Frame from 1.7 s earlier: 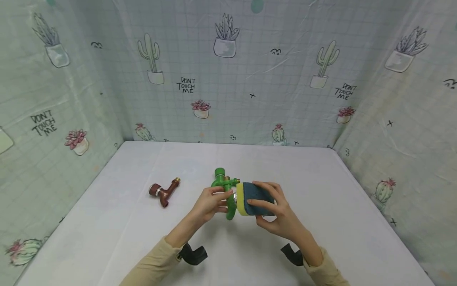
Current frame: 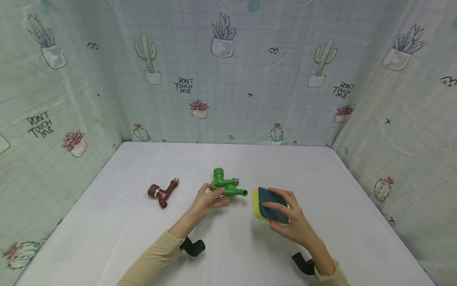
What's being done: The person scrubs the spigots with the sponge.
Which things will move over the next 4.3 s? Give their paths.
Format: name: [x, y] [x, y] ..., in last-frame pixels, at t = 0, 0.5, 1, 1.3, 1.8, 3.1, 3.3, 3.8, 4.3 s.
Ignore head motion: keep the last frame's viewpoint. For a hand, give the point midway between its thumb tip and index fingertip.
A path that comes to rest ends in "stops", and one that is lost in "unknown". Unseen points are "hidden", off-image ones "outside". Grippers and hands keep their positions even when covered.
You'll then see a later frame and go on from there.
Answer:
green spigot: [231, 191] [229, 199] [230, 203] stops
brown spigot: [164, 194] [164, 194] [164, 194] [164, 194] [166, 192] [167, 193] [170, 188] [203, 188] [222, 191]
blue and yellow sponge: [270, 206] [269, 206] [268, 206] [269, 206] [270, 208] [272, 210] [272, 209] [263, 201] [248, 194]
left hand: [218, 189] [216, 198] [205, 199] [196, 193] [170, 185] [163, 191] [172, 188] [201, 184] [219, 185]
right hand: [265, 214] [264, 214] [263, 214] [264, 214] [265, 215] [267, 219] [267, 217] [257, 210] [241, 205]

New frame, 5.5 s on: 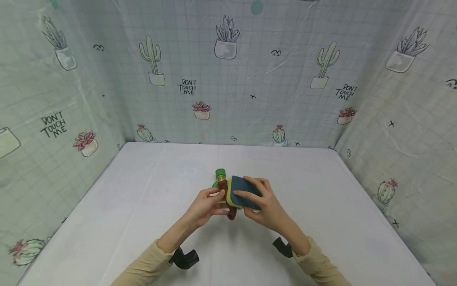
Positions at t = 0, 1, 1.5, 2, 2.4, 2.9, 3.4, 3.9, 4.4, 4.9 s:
brown spigot: [227, 199] [228, 195] [226, 194] [227, 194] [227, 195] [226, 196] [229, 194] [235, 202] [234, 196] [235, 188]
blue and yellow sponge: [245, 193] [253, 188] [249, 200] [256, 196] [250, 201] [249, 204] [267, 193] [264, 197] [254, 200] [252, 201]
right hand: [238, 201] [245, 197] [242, 212] [249, 208] [243, 215] [242, 218] [259, 204] [257, 208] [248, 210] [244, 210]

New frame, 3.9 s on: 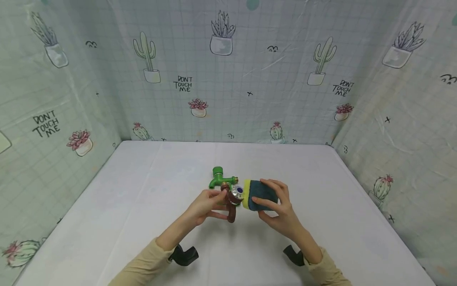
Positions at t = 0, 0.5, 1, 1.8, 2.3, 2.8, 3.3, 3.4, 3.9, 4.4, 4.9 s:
brown spigot: [231, 200] [230, 195] [231, 187] [233, 198] [229, 198] [232, 197] [230, 196] [230, 197] [232, 200] [234, 199] [234, 195]
blue and yellow sponge: [261, 195] [250, 198] [248, 199] [259, 190] [247, 202] [263, 187] [250, 201] [252, 200] [263, 191] [265, 195] [257, 200]
left hand: [228, 195] [229, 184] [224, 180] [225, 183] [222, 182] [220, 180] [222, 181] [222, 182] [222, 184] [230, 193] [231, 195]
right hand: [253, 206] [244, 209] [241, 209] [250, 200] [240, 216] [254, 201] [243, 217] [243, 218] [254, 204] [257, 206] [248, 211]

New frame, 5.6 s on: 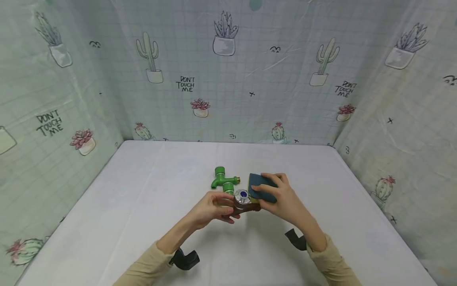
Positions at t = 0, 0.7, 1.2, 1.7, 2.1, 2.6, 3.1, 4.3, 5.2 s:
brown spigot: [243, 204] [231, 194] [235, 201] [237, 202] [234, 199] [233, 196] [233, 196] [237, 199] [238, 196]
blue and yellow sponge: [264, 189] [272, 195] [268, 185] [271, 187] [272, 184] [266, 192] [267, 184] [258, 194] [261, 198]
left hand: [235, 205] [224, 193] [232, 201] [236, 207] [229, 200] [229, 192] [227, 191] [236, 188] [236, 187]
right hand: [254, 197] [265, 206] [262, 195] [265, 199] [268, 190] [266, 196] [265, 192] [251, 204] [255, 212]

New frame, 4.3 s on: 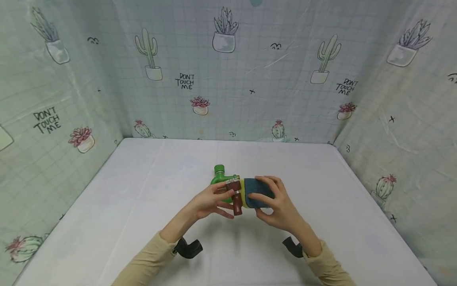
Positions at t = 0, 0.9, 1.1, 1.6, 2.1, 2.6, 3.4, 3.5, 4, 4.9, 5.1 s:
blue and yellow sponge: [257, 193] [260, 197] [263, 197] [259, 199] [255, 207] [260, 197] [256, 196] [255, 196] [257, 199] [259, 190] [259, 192]
right hand: [250, 203] [254, 211] [257, 212] [253, 216] [249, 220] [251, 211] [248, 207] [249, 207] [250, 211] [251, 200] [250, 204]

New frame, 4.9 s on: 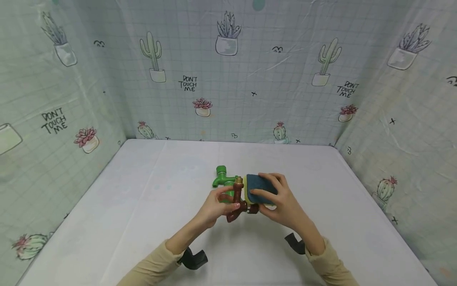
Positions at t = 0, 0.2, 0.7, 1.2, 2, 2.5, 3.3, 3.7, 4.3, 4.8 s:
brown spigot: [239, 203] [234, 198] [232, 194] [235, 194] [238, 186] [234, 184] [234, 191] [231, 193] [231, 190] [235, 201]
blue and yellow sponge: [261, 190] [260, 192] [260, 200] [263, 199] [266, 196] [266, 199] [260, 198] [261, 189] [264, 189] [260, 191]
left hand: [237, 195] [233, 189] [229, 187] [230, 190] [233, 188] [229, 181] [233, 192] [231, 196] [229, 191] [236, 202]
right hand: [253, 200] [252, 203] [252, 214] [255, 213] [258, 209] [258, 212] [252, 208] [253, 196] [259, 196] [254, 198]

